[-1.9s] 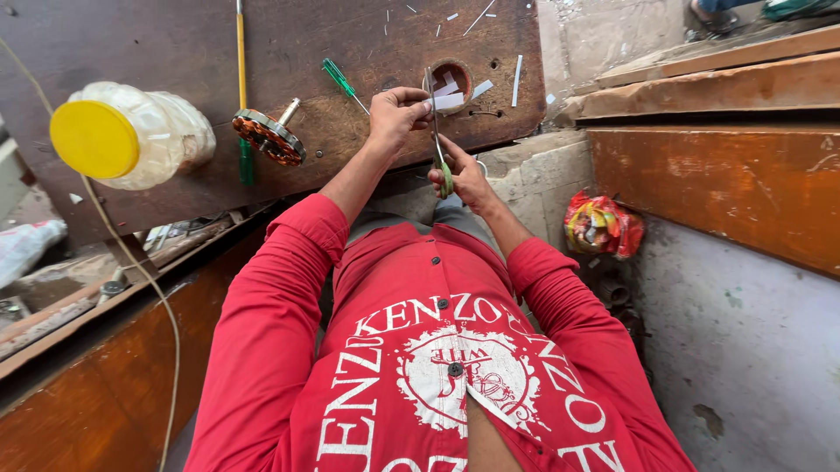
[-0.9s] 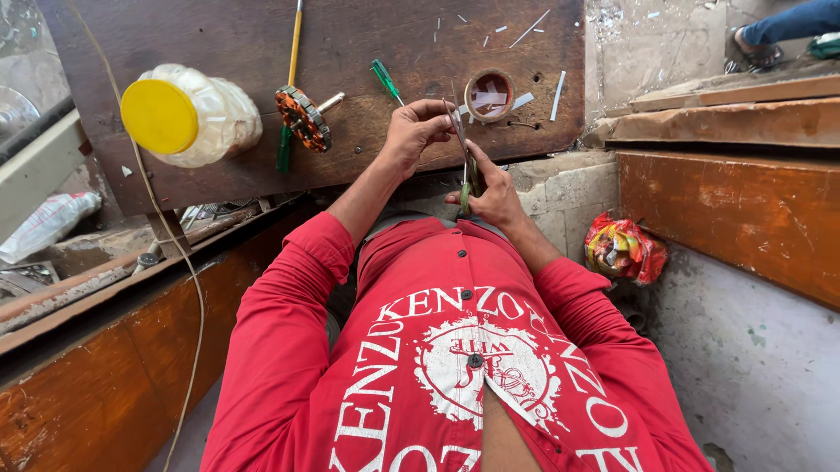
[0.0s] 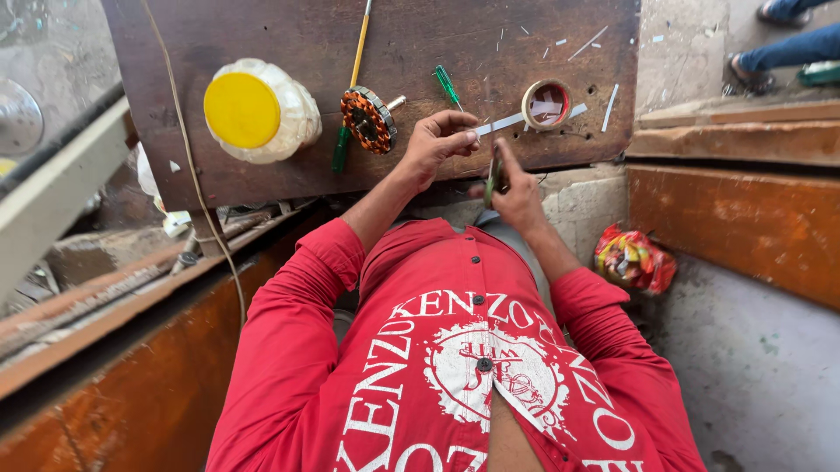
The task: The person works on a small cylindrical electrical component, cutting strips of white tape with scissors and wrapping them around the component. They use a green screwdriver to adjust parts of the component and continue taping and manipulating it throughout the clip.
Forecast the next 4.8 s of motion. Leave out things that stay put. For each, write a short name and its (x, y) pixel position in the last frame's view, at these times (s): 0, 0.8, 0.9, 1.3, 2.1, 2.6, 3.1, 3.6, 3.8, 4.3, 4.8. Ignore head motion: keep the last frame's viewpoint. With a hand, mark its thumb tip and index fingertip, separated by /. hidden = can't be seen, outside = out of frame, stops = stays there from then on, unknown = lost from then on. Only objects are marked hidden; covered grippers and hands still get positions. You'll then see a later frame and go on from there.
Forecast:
green-handled scissors: (493, 168) (496, 123) stops
motor stator with orange coils and shaft: (369, 119) (369, 119) (369, 119) (369, 119) (369, 119) (372, 130) (420, 142) stops
small white tape piece: hidden (522, 177) (527, 183) (528, 196) (476, 151) (471, 147) (440, 139) (431, 142) stops
left hand: (471, 134)/(474, 122) (517, 179)/(518, 170) (521, 187)/(523, 177) (522, 202)/(522, 187) (473, 159)/(459, 124) (389, 149)/(363, 108) (428, 151)/(425, 130) (430, 155)/(426, 131) (429, 154)/(428, 131) (427, 146)/(426, 136) (434, 146)/(427, 137)
right hand: (482, 189)/(502, 140) (530, 182)/(523, 174) (535, 188)/(528, 178) (538, 197)/(530, 190) (485, 169)/(482, 151) (475, 152)/(477, 148) (448, 146)/(448, 139) (440, 149)/(435, 141) stops

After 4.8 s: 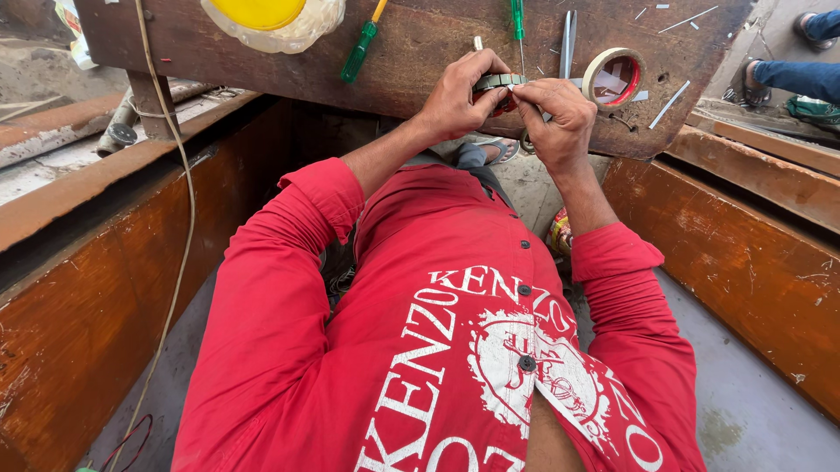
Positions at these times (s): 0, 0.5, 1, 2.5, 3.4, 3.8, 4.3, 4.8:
motor stator with orange coils and shaft: (497, 89) (498, 89) (495, 91) (500, 82) (503, 130) (501, 130) stops
left hand: (505, 93)/(502, 78) (507, 93)/(503, 77) (503, 94)/(502, 83) (502, 95)/(510, 67) (501, 154)/(503, 122) (501, 150)/(501, 123) (497, 154)/(505, 130) (498, 156)/(500, 130)
right hand: (517, 96)/(517, 88) (517, 99)/(513, 88) (515, 99)/(516, 88) (521, 97)/(519, 86) (508, 146)/(522, 116) (507, 144)/(518, 118) (509, 144)/(518, 111) (511, 142)/(516, 108)

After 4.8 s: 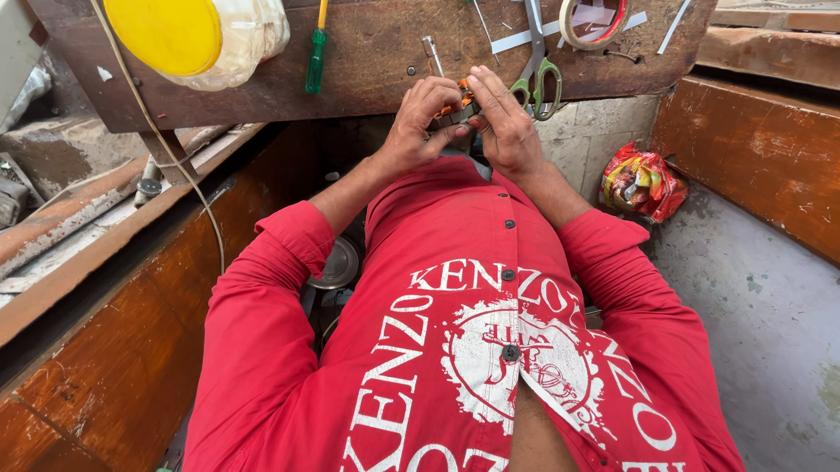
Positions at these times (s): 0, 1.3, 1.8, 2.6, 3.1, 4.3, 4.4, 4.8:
motor stator with orange coils and shaft: (457, 105) (457, 102) (457, 108) (436, 165) (441, 167) (441, 158) (440, 161) (442, 153)
green screwdriver with bare steel shaft: (478, 10) (478, 10) (478, 10) (636, 203) (625, 226) (555, 244) (536, 276) (605, 184)
left hand: (468, 132)/(460, 105) (469, 129)/(455, 105) (463, 127)/(447, 104) (442, 205)/(423, 173) (448, 204)/(431, 177) (451, 186)/(432, 165) (451, 185)/(434, 162) (453, 181)/(436, 158)
right hand: (480, 114)/(471, 78) (477, 114)/(465, 84) (495, 54)/(502, 47) (528, 196)/(576, 183) (524, 200)/(572, 198) (484, 185)/(495, 199) (482, 198)/(489, 213) (509, 175)/(532, 169)

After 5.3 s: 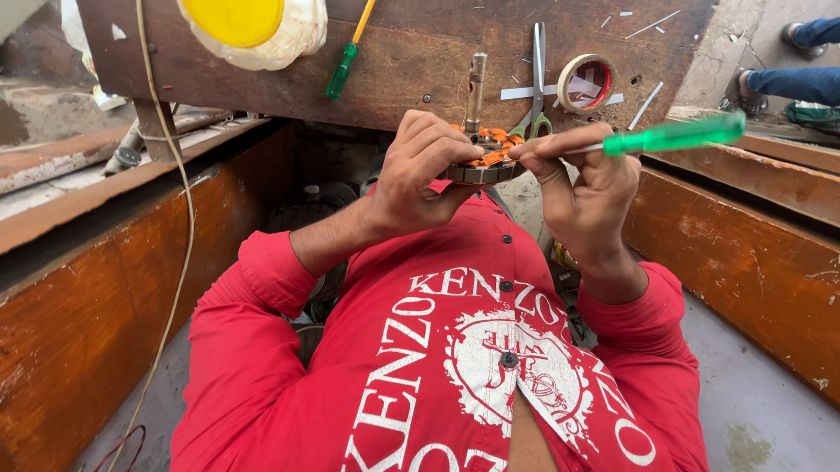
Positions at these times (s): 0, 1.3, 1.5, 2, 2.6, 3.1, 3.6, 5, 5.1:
motor stator with orange coils and shaft: (479, 153) (487, 157) (493, 157) (456, 109) (455, 97) (448, 96) (487, 124) (504, 127) (506, 126)
green screwdriver with bare steel shaft: (619, 144) (648, 181) (654, 174) (501, 74) (478, 65) (579, 57) (626, 135) (608, 212) (605, 192)
left hand: (480, 178)/(478, 152) (484, 186)/(471, 157) (485, 186)/(473, 157) (462, 118)/(449, 99) (462, 93)/(466, 74) (448, 108)/(439, 83) (490, 146)/(490, 106) (499, 160)/(509, 119) (500, 160)/(513, 122)
right hand: (530, 146)/(548, 144) (547, 172)/(564, 170) (553, 163)/(573, 159) (490, 103)/(488, 79) (470, 90)/(475, 76) (530, 75)/(533, 66) (540, 136)/(565, 129) (531, 165)/(541, 172) (533, 161)/(541, 164)

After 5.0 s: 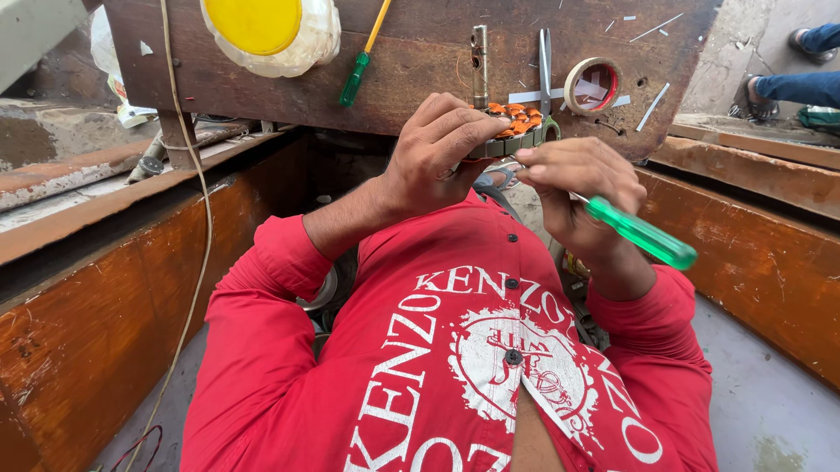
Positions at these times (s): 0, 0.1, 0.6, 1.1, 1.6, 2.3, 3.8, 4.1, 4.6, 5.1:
motor stator with orange coils and shaft: (500, 131) (501, 130) (501, 139) (503, 143) (505, 147) (502, 154) (497, 170) (487, 148) (489, 151) (449, 126)
green screwdriver with bare steel shaft: (602, 210) (599, 191) (675, 194) (616, 261) (660, 194) (682, 224) (639, 147) (533, 41) (501, 58) (501, 58)
left hand: (497, 164)/(504, 123) (497, 163)/(508, 126) (493, 163)/(494, 129) (493, 168)/(497, 139) (490, 170)/(501, 145) (477, 166)/(501, 156) (498, 180)/(506, 139) (492, 163)/(481, 97) (477, 176)/(493, 135) (474, 172)/(427, 88)
right hand: (526, 166)/(535, 172) (528, 162)/(535, 165) (571, 175)/(595, 171) (534, 199)/(552, 202) (555, 183)/(568, 184) (567, 190)/(587, 191) (545, 149)/(558, 145) (528, 90)/(526, 84) (475, 83)/(466, 91) (515, 81)/(490, 78)

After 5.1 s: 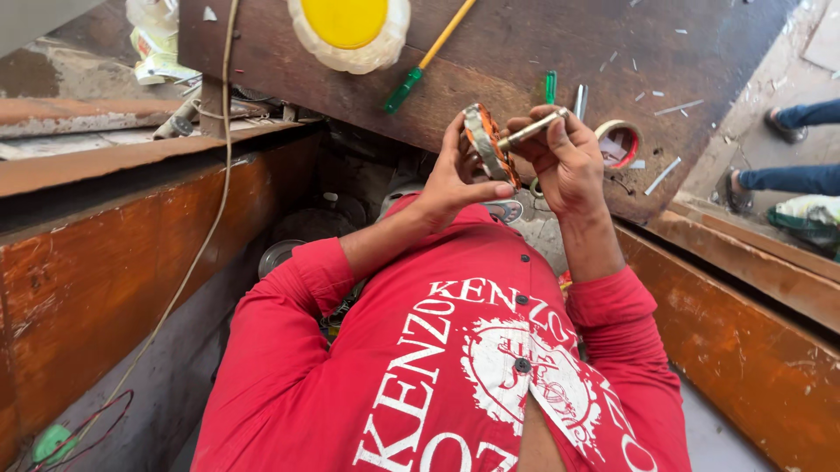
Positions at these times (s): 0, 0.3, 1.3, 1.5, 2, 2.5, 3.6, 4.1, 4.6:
motor stator with orange coils and shaft: (490, 144) (488, 140) (496, 141) (500, 139) (508, 139) (510, 143) (484, 118) (489, 119) (493, 117)
green screwdriver with bare steel shaft: (550, 92) (550, 92) (550, 92) (550, 92) (550, 92) (550, 92) (643, 187) (589, 241) (587, 228)
left hand: (506, 192)/(474, 106) (511, 199)/(462, 94) (504, 211)/(468, 81) (498, 193)/(492, 104) (518, 200)/(492, 85) (517, 208)/(496, 87) (517, 162)/(450, 78) (528, 157)/(455, 85) (531, 158)/(460, 88)
right hand: (561, 117)/(537, 109) (559, 122)/(531, 114) (580, 129)/(545, 126) (582, 132)/(547, 125) (588, 130)/(554, 120) (578, 128)/(555, 118) (570, 172)/(597, 166) (532, 185)/(568, 191) (532, 177)/(561, 176)

